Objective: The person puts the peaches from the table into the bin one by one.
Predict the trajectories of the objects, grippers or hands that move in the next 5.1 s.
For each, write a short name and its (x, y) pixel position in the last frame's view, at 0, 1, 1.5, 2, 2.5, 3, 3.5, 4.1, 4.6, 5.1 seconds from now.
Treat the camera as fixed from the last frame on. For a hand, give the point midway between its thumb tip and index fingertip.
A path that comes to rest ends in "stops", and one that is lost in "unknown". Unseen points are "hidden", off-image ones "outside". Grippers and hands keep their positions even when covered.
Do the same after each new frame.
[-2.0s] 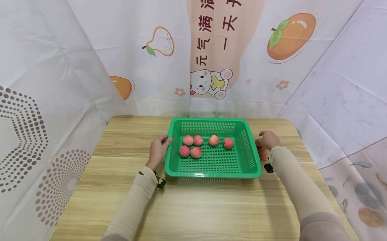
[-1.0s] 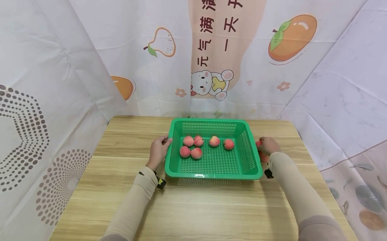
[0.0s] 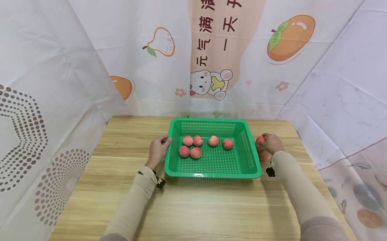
red-pink peach: (261, 141) (257, 130) (253, 127) (247, 126) (236, 130) (229, 135) (222, 142) (219, 147) (219, 152) (219, 153)
right hand: (266, 139) (261, 128) (257, 125) (249, 125) (238, 130) (231, 135) (224, 142) (220, 149) (220, 154) (220, 156)

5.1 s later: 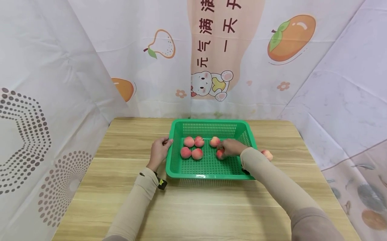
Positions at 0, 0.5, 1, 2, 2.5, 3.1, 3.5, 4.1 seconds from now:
right hand: (222, 156) (222, 153) (227, 145) (245, 133) (256, 134) (266, 146) (268, 151) (269, 153)

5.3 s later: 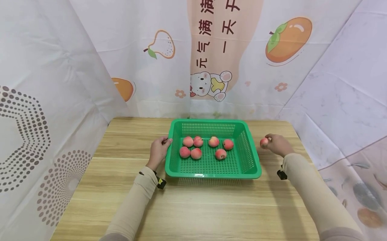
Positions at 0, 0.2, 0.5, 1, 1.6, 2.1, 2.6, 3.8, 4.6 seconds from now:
pink and yellow peach: (264, 143) (264, 138) (261, 133) (254, 129) (239, 134) (233, 142) (230, 150) (231, 155) (232, 154)
right hand: (268, 141) (267, 137) (264, 131) (256, 128) (241, 134) (235, 141) (232, 149) (234, 153) (233, 149)

